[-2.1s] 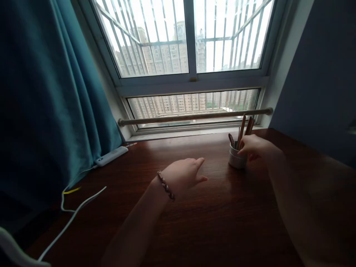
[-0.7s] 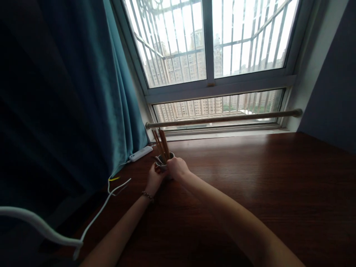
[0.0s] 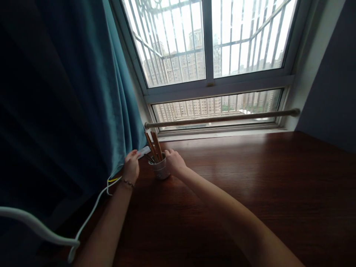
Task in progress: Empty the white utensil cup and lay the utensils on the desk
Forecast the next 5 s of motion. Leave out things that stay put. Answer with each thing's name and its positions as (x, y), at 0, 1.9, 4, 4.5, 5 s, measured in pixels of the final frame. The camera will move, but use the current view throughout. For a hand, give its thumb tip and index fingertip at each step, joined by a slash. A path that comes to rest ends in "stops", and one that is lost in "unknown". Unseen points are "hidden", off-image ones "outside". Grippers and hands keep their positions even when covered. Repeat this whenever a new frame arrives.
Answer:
bunch of wooden chopsticks: (155, 148) (168, 126) (172, 179) stops
left hand: (140, 146)/(141, 145) (177, 109)/(173, 110) unknown
right hand: (164, 160)/(165, 156) (171, 122)/(170, 118) (169, 159)/(170, 162) (159, 163)/(159, 157) (159, 154)/(159, 143)

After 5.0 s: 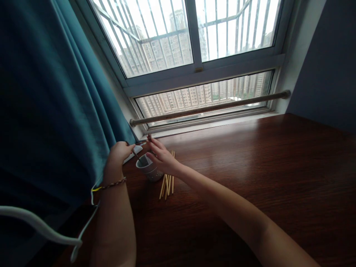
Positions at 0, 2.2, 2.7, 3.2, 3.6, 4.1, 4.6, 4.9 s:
left hand: (135, 145)/(130, 149) (180, 148)/(177, 148) (178, 147)/(175, 146) (178, 146)/(175, 146) (177, 147)/(175, 146) (164, 138)/(162, 141) (147, 148)/(143, 152) (148, 150)/(144, 154)

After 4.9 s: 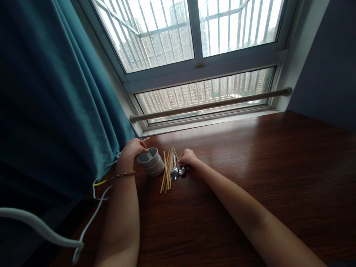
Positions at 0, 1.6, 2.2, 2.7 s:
white ceramic spoon: (149, 155) (170, 148) (181, 154) (182, 163)
left hand: (149, 146)/(144, 149) (158, 128)/(154, 128) (161, 137)/(158, 129) (168, 147)/(166, 137)
right hand: (177, 160)/(178, 162) (161, 137)/(155, 142) (177, 145)/(179, 148) (179, 155)/(182, 156)

